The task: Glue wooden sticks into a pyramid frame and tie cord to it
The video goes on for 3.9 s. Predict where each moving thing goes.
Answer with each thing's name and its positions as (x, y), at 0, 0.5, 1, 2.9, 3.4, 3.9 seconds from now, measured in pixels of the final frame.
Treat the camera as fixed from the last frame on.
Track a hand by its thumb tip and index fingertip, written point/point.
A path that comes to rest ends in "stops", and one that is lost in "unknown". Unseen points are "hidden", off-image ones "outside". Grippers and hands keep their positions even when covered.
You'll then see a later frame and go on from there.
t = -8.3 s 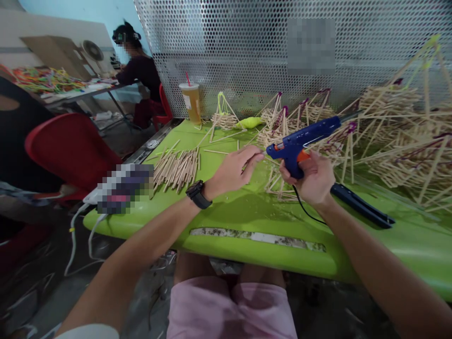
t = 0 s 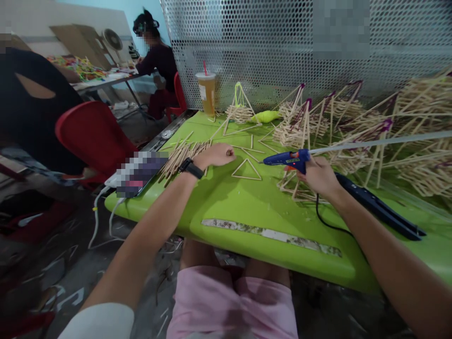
blue hot glue gun: hidden (283, 176) (290, 175) (280, 175) (283, 178) (302, 148)

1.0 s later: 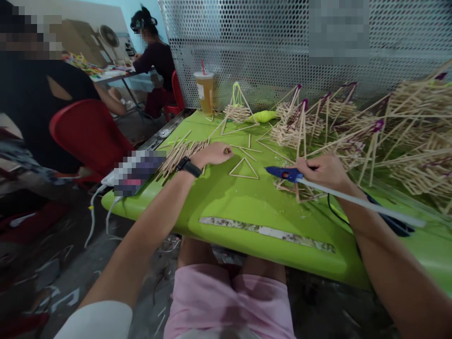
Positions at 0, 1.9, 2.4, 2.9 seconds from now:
blue hot glue gun: (286, 174) (277, 174) (279, 177) (298, 148)
right hand: (292, 158)/(313, 178) (274, 159)/(293, 163) (278, 160)/(285, 166) (300, 137)/(306, 148)

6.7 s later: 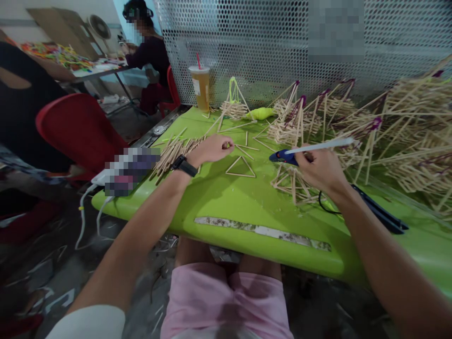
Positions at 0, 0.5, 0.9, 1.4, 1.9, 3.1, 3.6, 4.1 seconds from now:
blue hot glue gun: (285, 157) (301, 141) (309, 136) (312, 135) (313, 135) (318, 134) (315, 135) (311, 136)
left hand: (233, 148)/(233, 150) (238, 149)/(236, 152) (252, 159)/(252, 159) (265, 166)/(261, 164) (265, 164)/(262, 165) (239, 136)/(236, 143) (232, 119)/(224, 135) (191, 89)/(200, 103)
right hand: (291, 149)/(298, 163) (314, 130)/(308, 148) (327, 123)/(320, 146) (330, 122)/(316, 143) (331, 122)/(318, 141) (339, 120)/(327, 143) (330, 124)/(326, 145) (323, 126)/(324, 146)

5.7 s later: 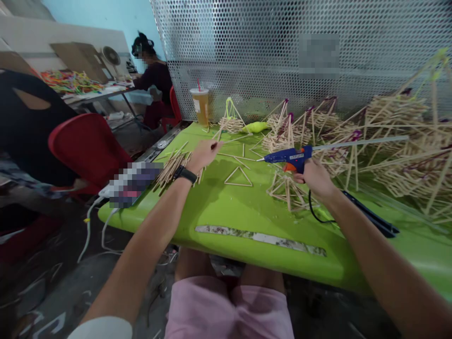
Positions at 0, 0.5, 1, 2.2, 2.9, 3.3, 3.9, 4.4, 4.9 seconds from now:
blue hot glue gun: hidden (296, 151) hidden (300, 150) (283, 164) (276, 172) stops
left hand: (224, 143)/(215, 154) (219, 148)/(222, 150) (219, 148)/(221, 149) (219, 147)/(219, 149) (220, 152)/(222, 154) (225, 148)/(223, 157) (226, 154)/(228, 156) (226, 156)/(228, 159) (227, 157)/(227, 160)

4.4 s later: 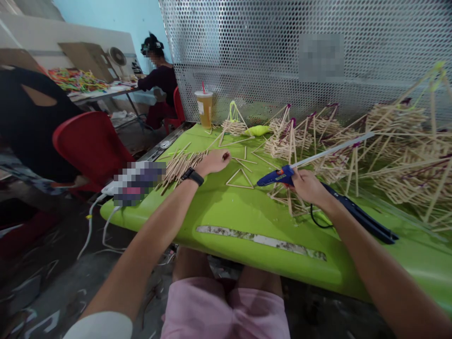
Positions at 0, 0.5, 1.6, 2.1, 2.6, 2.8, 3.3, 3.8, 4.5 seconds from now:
left hand: (228, 158)/(230, 161) (229, 159)/(229, 162) (251, 168)/(231, 152) (252, 172)/(233, 153) (251, 172)/(232, 153) (251, 171)/(232, 153) (250, 172)/(233, 153) (250, 172)/(233, 153) (251, 173)/(254, 166)

